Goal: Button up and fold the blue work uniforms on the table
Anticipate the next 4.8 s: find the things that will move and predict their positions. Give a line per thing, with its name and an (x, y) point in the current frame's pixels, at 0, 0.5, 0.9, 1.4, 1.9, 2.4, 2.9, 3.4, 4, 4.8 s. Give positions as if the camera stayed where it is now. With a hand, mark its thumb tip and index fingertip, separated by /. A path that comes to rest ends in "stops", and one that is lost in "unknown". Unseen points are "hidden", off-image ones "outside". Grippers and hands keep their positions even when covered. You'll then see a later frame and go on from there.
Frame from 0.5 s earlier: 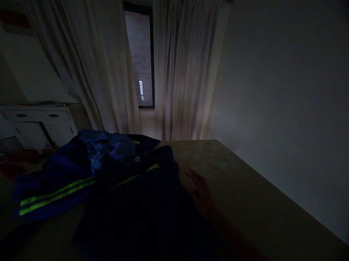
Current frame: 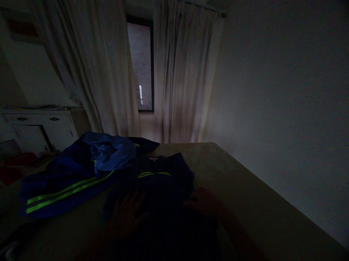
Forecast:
navy work shirt with neon stripes: (161, 207) (171, 207) (166, 208) (173, 207) (170, 207) (167, 201) (173, 210) (167, 217) (164, 216) (173, 206)
left hand: (147, 212)/(145, 194) (151, 205)/(145, 191) (123, 189)/(126, 180) (155, 199)/(155, 188) (126, 183)/(121, 178) (123, 165)/(121, 155) (147, 197)/(149, 186) (102, 255)/(109, 237) outside/(163, 250) (178, 192)/(174, 179)
right hand: (184, 203)/(190, 206) (214, 173)/(212, 174) (210, 174)/(210, 172) (196, 189)/(192, 184) (197, 188)/(193, 183) (196, 188)/(193, 183) (198, 186)/(195, 182) (212, 188)/(209, 181) (233, 254)/(224, 246) outside/(250, 243)

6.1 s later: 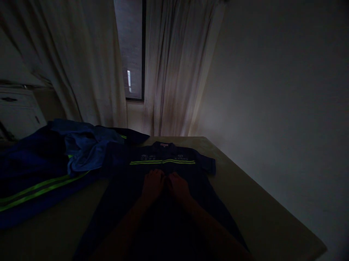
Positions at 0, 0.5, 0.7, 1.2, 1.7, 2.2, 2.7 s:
navy work shirt with neon stripes: (165, 199) (164, 204) (165, 204) (160, 200) (160, 202) stops
left hand: (164, 177)/(163, 178) (164, 174)/(165, 175) (163, 174)/(167, 174) (161, 170)/(164, 171) (164, 184)/(163, 187) (161, 188)/(166, 186) (167, 197)/(165, 202)
right hand: (168, 180)/(167, 181) (168, 179)/(167, 180) (169, 176)/(170, 177) (167, 197)/(166, 196) (166, 193)/(165, 195) (165, 189)/(167, 187) (169, 228)/(169, 219)

